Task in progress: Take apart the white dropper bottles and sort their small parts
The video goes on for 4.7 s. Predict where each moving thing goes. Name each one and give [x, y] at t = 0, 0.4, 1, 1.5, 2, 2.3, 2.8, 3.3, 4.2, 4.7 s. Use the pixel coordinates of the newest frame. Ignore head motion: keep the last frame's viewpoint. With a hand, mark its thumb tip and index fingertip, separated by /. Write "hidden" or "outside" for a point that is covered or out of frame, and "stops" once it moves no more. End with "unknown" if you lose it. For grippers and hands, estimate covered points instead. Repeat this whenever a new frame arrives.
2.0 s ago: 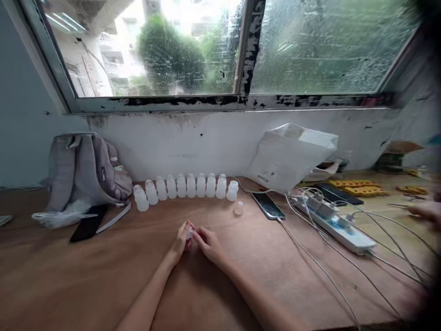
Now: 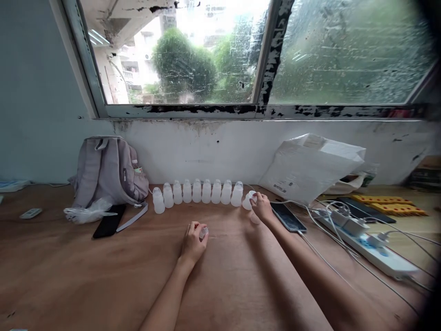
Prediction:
white plastic dropper bottle: [248, 201] [239, 212] [225, 229] [225, 230] [223, 235] [223, 235] [225, 233] [226, 234] [218, 243] [217, 249]
left hand: [206, 234]/[207, 226] [206, 233]/[207, 225] [210, 235]/[211, 227] [200, 223]/[203, 223] [201, 223]/[202, 227] [202, 224]/[203, 228] [200, 225]/[198, 218] [201, 227]/[197, 221] [204, 224]/[205, 225] [208, 233]/[204, 229]
right hand: [251, 199]/[252, 196] [243, 208]/[248, 200] [226, 229]/[227, 218] [224, 238]/[226, 224] [224, 241]/[222, 226] [224, 242]/[221, 227] [224, 237]/[225, 228] [223, 237]/[225, 229] [215, 254]/[215, 236] [216, 256]/[212, 249]

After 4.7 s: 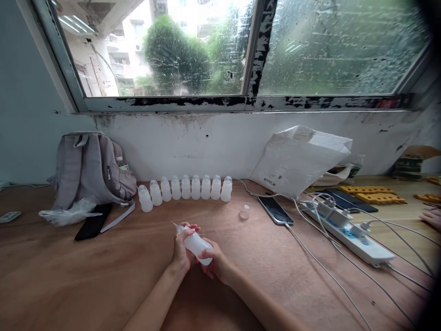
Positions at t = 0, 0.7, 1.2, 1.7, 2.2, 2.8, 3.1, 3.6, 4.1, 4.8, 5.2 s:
white plastic dropper bottle: [198, 247] [199, 237] [198, 237] [206, 241] [210, 245] [209, 240] [210, 244] [209, 245] [197, 245] [196, 244] [202, 244]
translucent screw collar with nozzle: [182, 231] [191, 219] [190, 218] [211, 222] [218, 226] [218, 226] [218, 225] [221, 232] [212, 242] [210, 241] [215, 237]
clear dome cap: [245, 212] [245, 212] [246, 213] [243, 211] [222, 217] [221, 222] [220, 220] [225, 227] [218, 242] [216, 242] [220, 237]
left hand: [192, 231]/[189, 227] [200, 228]/[201, 225] [197, 227]/[196, 224] [207, 231]/[204, 226] [213, 236]/[211, 232] [214, 241]/[207, 230] [212, 234]/[212, 233] [213, 238]/[210, 231] [195, 226]/[194, 226] [194, 227]/[195, 229] [203, 231]/[205, 235]
right hand: [201, 254]/[197, 246] [206, 235]/[198, 235] [241, 215]/[249, 205] [246, 209]/[247, 203] [228, 218]/[224, 206] [223, 218]/[221, 212] [225, 217]/[221, 210] [226, 214]/[223, 221] [212, 224]/[207, 234] [209, 229]/[209, 238] [216, 220]/[215, 231]

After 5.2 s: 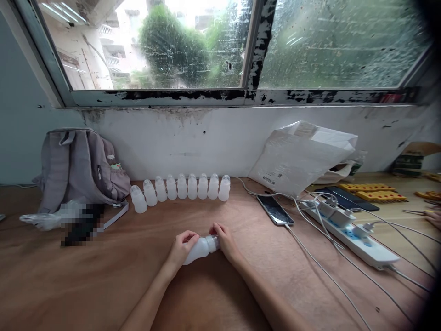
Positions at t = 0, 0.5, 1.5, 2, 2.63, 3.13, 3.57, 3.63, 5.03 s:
white plastic dropper bottle: [196, 251] [189, 239] [235, 206] [236, 192] stops
translucent screw collar with nozzle: [211, 244] [198, 223] [236, 197] [239, 185] stops
clear dome cap: [216, 243] [201, 217] [237, 194] [240, 181] stops
left hand: [199, 235]/[201, 239] [187, 226]/[189, 225] [198, 240]/[200, 236] [200, 241]/[202, 237] stops
right hand: [213, 223]/[212, 234] [212, 222]/[210, 221] [230, 213]/[238, 204] [232, 199]/[237, 194] [232, 200]/[241, 192] [253, 211]/[262, 204] [239, 214]/[236, 207] [232, 217]/[228, 210] [217, 226]/[212, 226]

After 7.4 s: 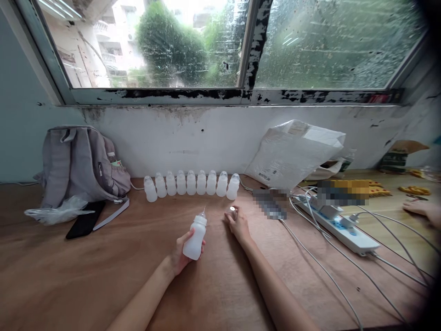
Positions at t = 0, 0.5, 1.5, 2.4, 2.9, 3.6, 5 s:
white plastic dropper bottle: [194, 242] [197, 236] [196, 248] [204, 255] [201, 255] [194, 249] [193, 250]
translucent screw collar ring: [201, 222] [203, 224] [204, 229] [211, 233] [210, 231] [204, 231] [205, 231]
clear dropper nozzle: [203, 213] [207, 219] hidden hidden [215, 225] [209, 226] [210, 226]
left hand: [194, 229]/[204, 232] [205, 241]/[203, 229] [202, 240]/[204, 241] [214, 253]/[213, 250] [201, 241]/[215, 253] [198, 240]/[207, 245] [197, 239]/[207, 246]
right hand: [227, 213]/[232, 205] [206, 224]/[202, 221] [207, 229]/[204, 224] [205, 232]/[207, 234] [207, 229]/[204, 228] [209, 227]/[205, 217] [209, 222]/[208, 226]

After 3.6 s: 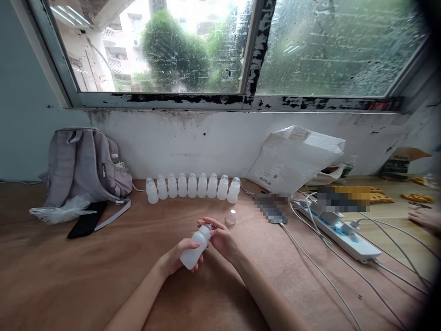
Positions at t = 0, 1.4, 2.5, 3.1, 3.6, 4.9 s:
white plastic dropper bottle: [194, 250] [194, 251] [194, 246] [192, 248] [194, 251] [140, 201]
clear dropper nozzle: [209, 228] [210, 228] [205, 219] [207, 220] [210, 226] [202, 230]
left hand: [199, 242]/[207, 247] [197, 241]/[208, 248] [199, 238]/[204, 241] [194, 237]/[206, 241] [196, 239]/[207, 245] [147, 204]/[133, 197]
right hand: [210, 229]/[205, 220] [209, 225]/[208, 229] [206, 228]/[201, 227] [209, 229]/[203, 222] [208, 228]/[206, 218] [209, 223]/[207, 220]

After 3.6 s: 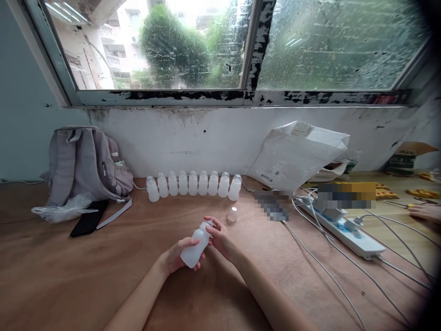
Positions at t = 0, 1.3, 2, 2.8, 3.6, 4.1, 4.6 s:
white plastic dropper bottle: [195, 248] [141, 200] stops
translucent screw collar ring: [206, 228] [209, 224] [193, 220] [186, 222] [169, 216] [164, 215] [163, 215]
clear dropper nozzle: [210, 223] [203, 228] [195, 220] [197, 219] [198, 215] stops
left hand: [196, 237]/[207, 243] [147, 202]/[133, 196] [195, 225]/[197, 215] [191, 223]/[187, 217] [172, 217]/[164, 209] [165, 217]/[161, 208] [163, 218]/[161, 209]
right hand: [209, 226]/[207, 216] [210, 221]/[208, 217] [191, 221]/[198, 221] [196, 217]/[201, 217] [203, 220]/[197, 212] [202, 220]/[198, 214] [202, 219]/[197, 216]

